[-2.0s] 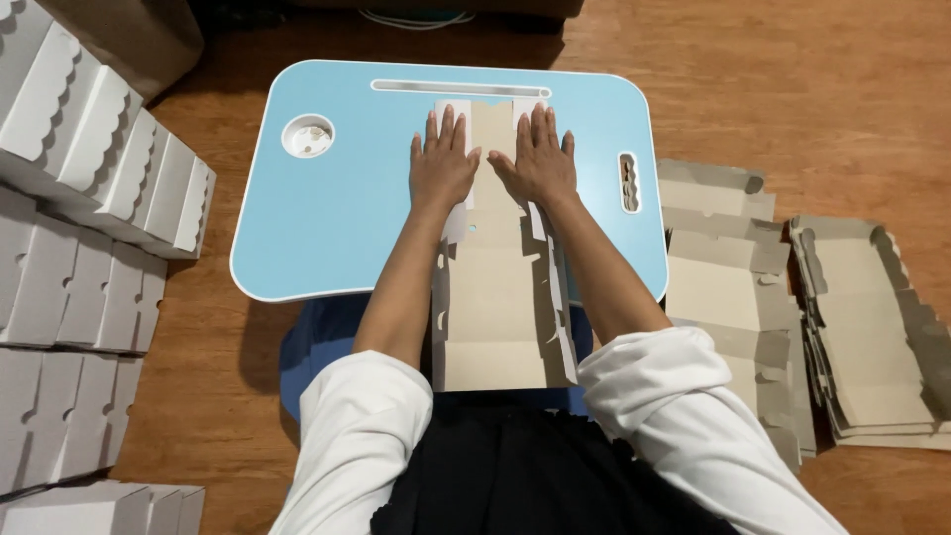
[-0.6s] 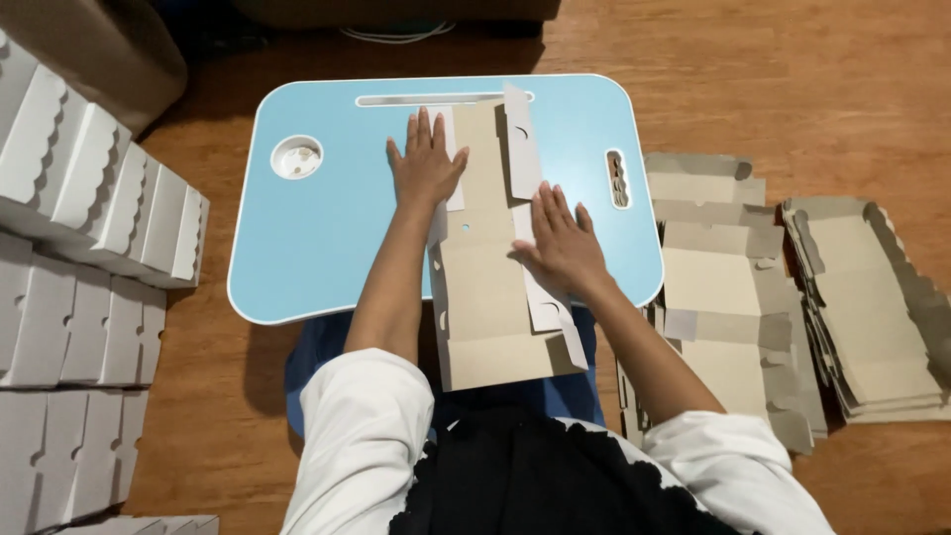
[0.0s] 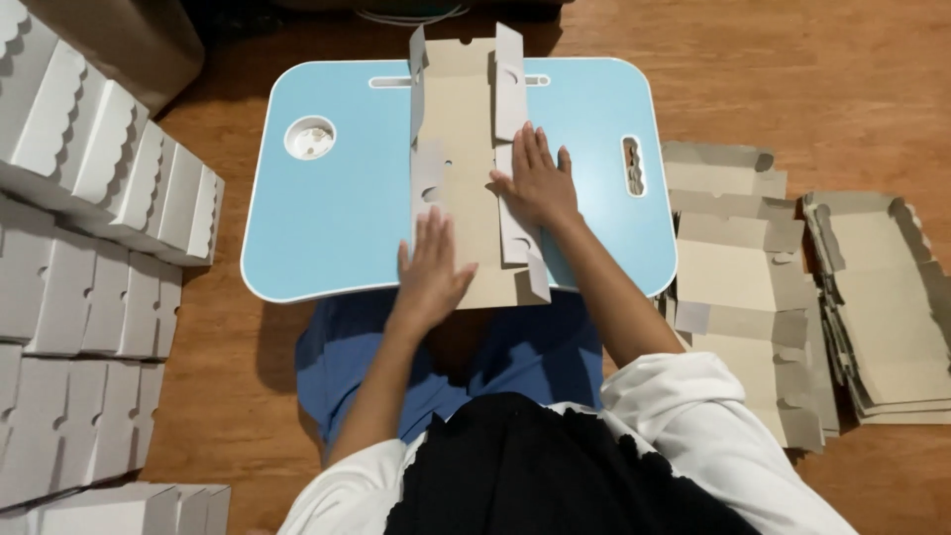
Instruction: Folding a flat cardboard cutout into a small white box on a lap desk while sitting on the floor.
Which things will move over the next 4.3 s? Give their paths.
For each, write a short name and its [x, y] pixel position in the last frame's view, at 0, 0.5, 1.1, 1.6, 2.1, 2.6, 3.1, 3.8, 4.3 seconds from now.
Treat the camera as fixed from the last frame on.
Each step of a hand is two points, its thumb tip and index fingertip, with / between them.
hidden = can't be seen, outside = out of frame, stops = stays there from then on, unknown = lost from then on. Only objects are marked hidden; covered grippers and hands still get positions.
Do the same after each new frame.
white cardboard box cutout: [470, 169] [463, 170] [475, 170] [491, 173] [487, 178] [490, 179] [482, 182] [482, 168] [476, 167]
left hand: [475, 265]/[449, 218] [454, 270]/[408, 222] [441, 296]/[437, 287] [434, 259]/[432, 269] [421, 262]/[420, 281] [420, 263]/[417, 276] [412, 268]/[409, 246] [538, 274]/[533, 268] [532, 263]/[528, 261]
right hand: [492, 167]/[517, 135] [509, 304]/[527, 236] [543, 279]/[534, 266] [535, 265]/[530, 258] [526, 295]/[514, 286] [567, 281]/[570, 244] [561, 264]/[550, 252] [555, 266]/[570, 228] [544, 256]/[557, 226]

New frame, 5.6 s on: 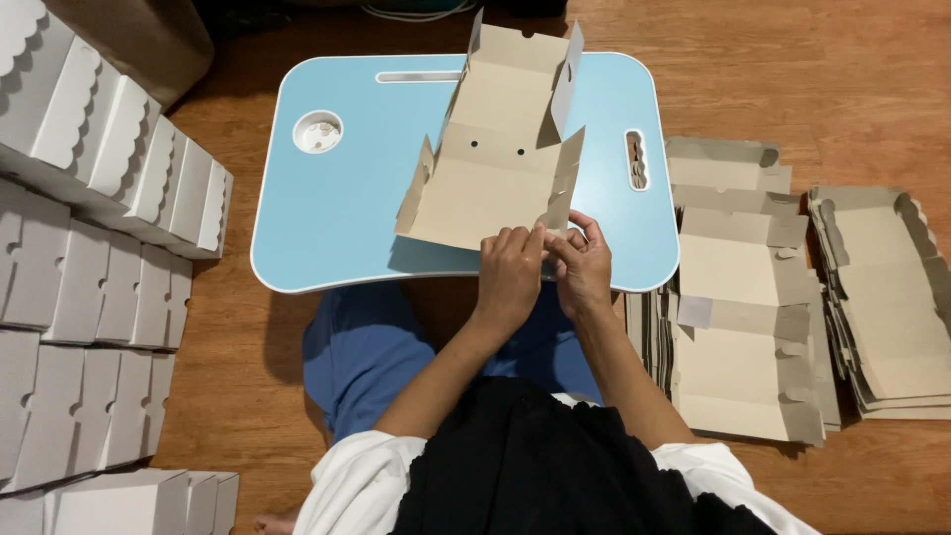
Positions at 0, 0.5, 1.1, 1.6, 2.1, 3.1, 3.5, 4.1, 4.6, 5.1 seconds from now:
white cardboard box cutout: [498, 147] [496, 146] [497, 147] [494, 153] [521, 156] [546, 124] [530, 117] [521, 124] [525, 122] [518, 126]
left hand: [541, 251]/[541, 226] [541, 252]/[539, 228] [543, 253]/[546, 229] [525, 249]/[552, 219] [498, 228]/[492, 218] [542, 208]/[539, 195] [554, 198]/[557, 182] [545, 200]/[547, 187] [543, 202]/[542, 187] [537, 204]/[531, 189]
right hand: [542, 236]/[564, 212] [545, 230]/[550, 233] [558, 225]/[560, 231] [562, 233]/[566, 228] [556, 228]/[556, 213] [575, 222]/[572, 195] [576, 233]/[585, 194] [563, 232]/[579, 185] [555, 236]/[563, 197] [547, 229]/[540, 203]

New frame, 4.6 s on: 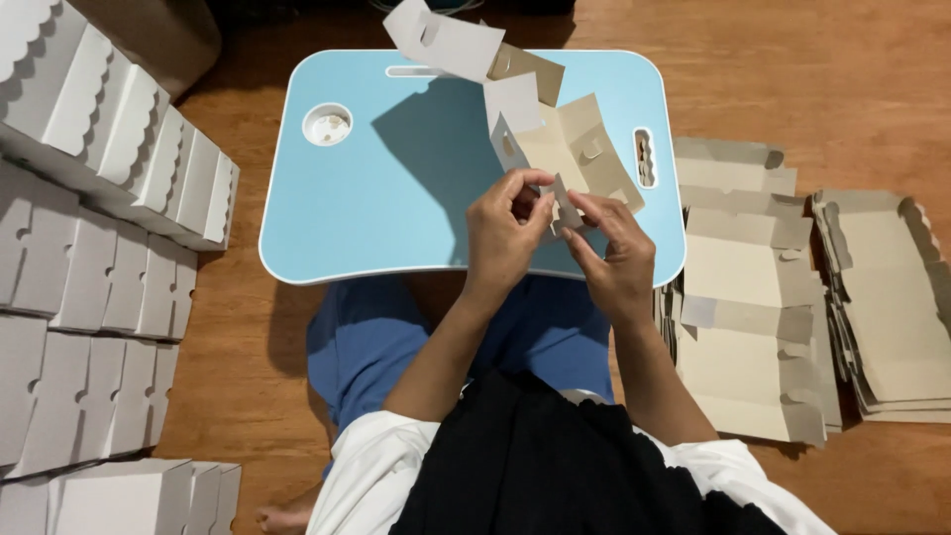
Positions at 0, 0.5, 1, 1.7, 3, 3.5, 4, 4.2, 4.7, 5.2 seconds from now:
left hand: [551, 196]/[551, 181] [545, 198]/[539, 182] [541, 200]/[535, 185] [542, 215]/[525, 175] [531, 214]/[524, 182] [530, 214]/[525, 180] [515, 202]/[509, 182] [517, 200]/[510, 178] [517, 208]/[508, 185] [516, 201]/[502, 181]
right hand: [562, 230]/[572, 191] [554, 223]/[549, 196] [549, 220]/[540, 207] [552, 212]/[542, 199] [553, 213]/[547, 190] [550, 211]/[545, 185] [550, 211]/[542, 183] [553, 205]/[550, 176] [546, 209]/[543, 176] [527, 214]/[522, 189]

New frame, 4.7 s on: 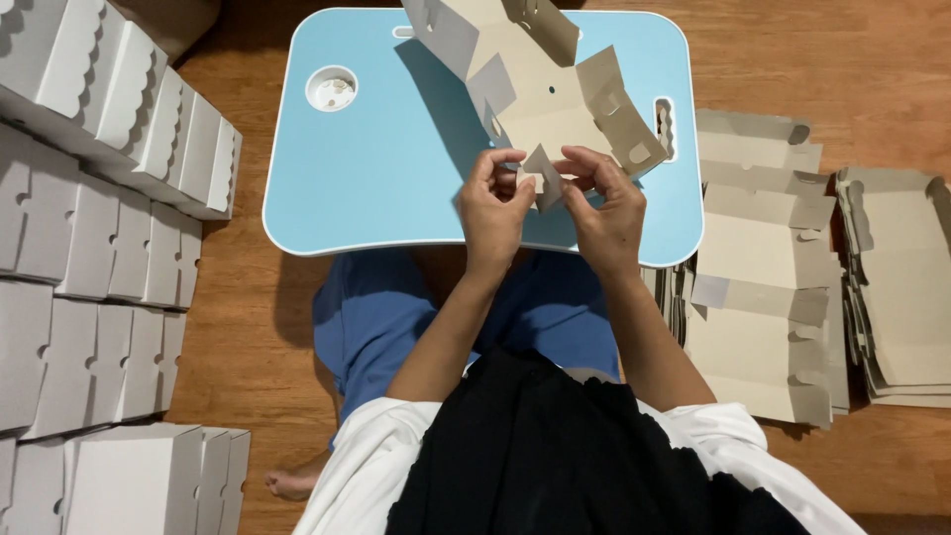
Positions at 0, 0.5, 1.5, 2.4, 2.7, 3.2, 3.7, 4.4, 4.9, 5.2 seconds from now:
white cardboard box cutout: [547, 89] [546, 90] [529, 119] [510, 123] [519, 115] [531, 130] [533, 132] [532, 131] [527, 140] [531, 148]
left hand: [530, 180]/[522, 156] [530, 173]/[516, 152] [470, 192]/[478, 164] [570, 88]/[574, 88] [586, 112]/[604, 101] [579, 159]/[587, 148] [586, 167]/[593, 146] [586, 176]/[594, 153] [593, 197]/[600, 171] [497, 140]/[496, 105]
right hand: [562, 182]/[561, 146] [542, 188]/[538, 160] [611, 145]/[626, 126] [593, 184]/[597, 143] [594, 167]/[595, 160] [603, 161]/[601, 167] [596, 164]/[599, 172] [598, 159]/[597, 173] [597, 152]/[602, 155] [600, 169]/[601, 161]

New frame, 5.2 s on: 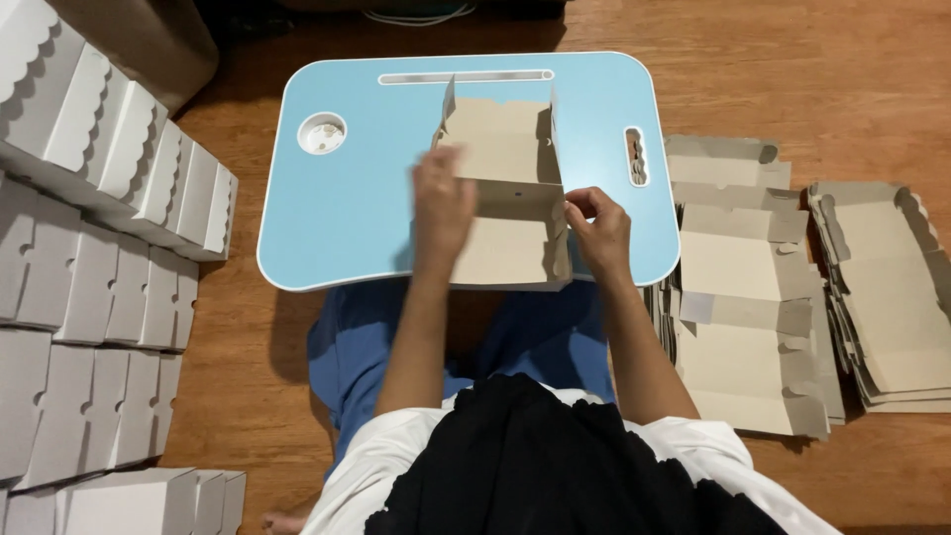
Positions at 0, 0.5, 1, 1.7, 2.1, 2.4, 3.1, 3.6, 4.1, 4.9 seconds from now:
white cardboard box cutout: [501, 187] [516, 192] [550, 168] [563, 184] [560, 182] [560, 182] [558, 184] stops
left hand: [467, 182]/[463, 150] [456, 201]/[452, 153] [498, 228]/[485, 147] [487, 217]/[485, 180] [496, 209]/[497, 187] [500, 212]/[502, 188] [507, 213]/[502, 184] [504, 209]/[499, 199] [494, 208]/[484, 185] [494, 215]/[484, 198]
right hand: [567, 203]/[567, 196] [554, 182]/[549, 172] [489, 185]/[487, 186] [517, 218]/[506, 194] [518, 226]/[513, 184] [529, 226]/[522, 183] [531, 217]/[526, 187] [518, 219]/[513, 204] [505, 233]/[503, 202] [497, 223]/[489, 218]

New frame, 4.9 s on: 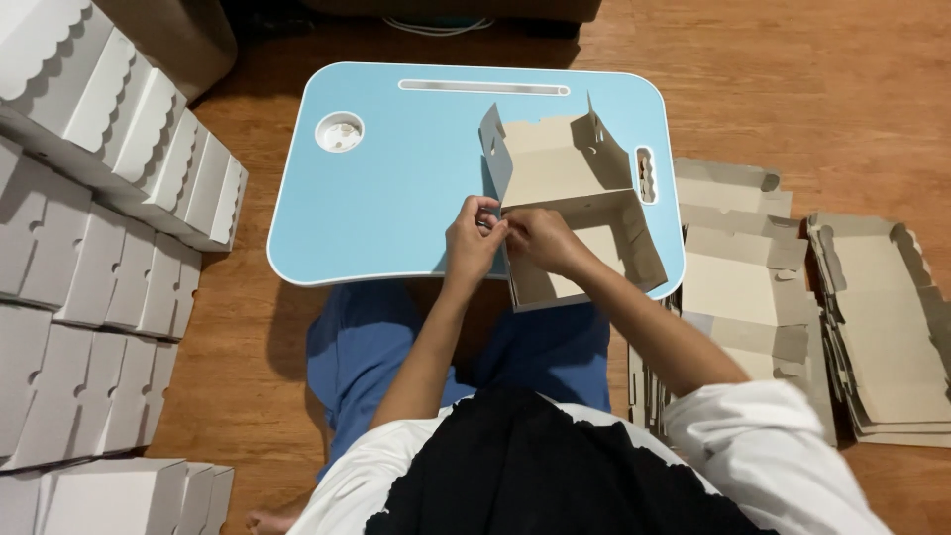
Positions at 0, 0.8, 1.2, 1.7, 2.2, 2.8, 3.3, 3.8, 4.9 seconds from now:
white cardboard box cutout: [565, 202] [552, 192] [530, 202] [533, 192] [554, 219] [508, 196] [497, 205] [482, 221] [482, 213]
left hand: [505, 224]/[496, 207] [492, 230]/[483, 205] [460, 220]/[456, 199] [478, 178]/[452, 137] [427, 184]/[421, 174] [559, 235]/[549, 236] [532, 237]/[536, 240] [546, 224]/[554, 245] [524, 229]/[545, 240]
right hand: [507, 232]/[499, 226] [497, 231]/[498, 235] [642, 152]/[641, 146] [590, 124]/[612, 115] [630, 186]/[657, 143] [570, 231]/[598, 219] [565, 243]/[580, 236] [574, 245]/[577, 234] [560, 237]/[585, 213]

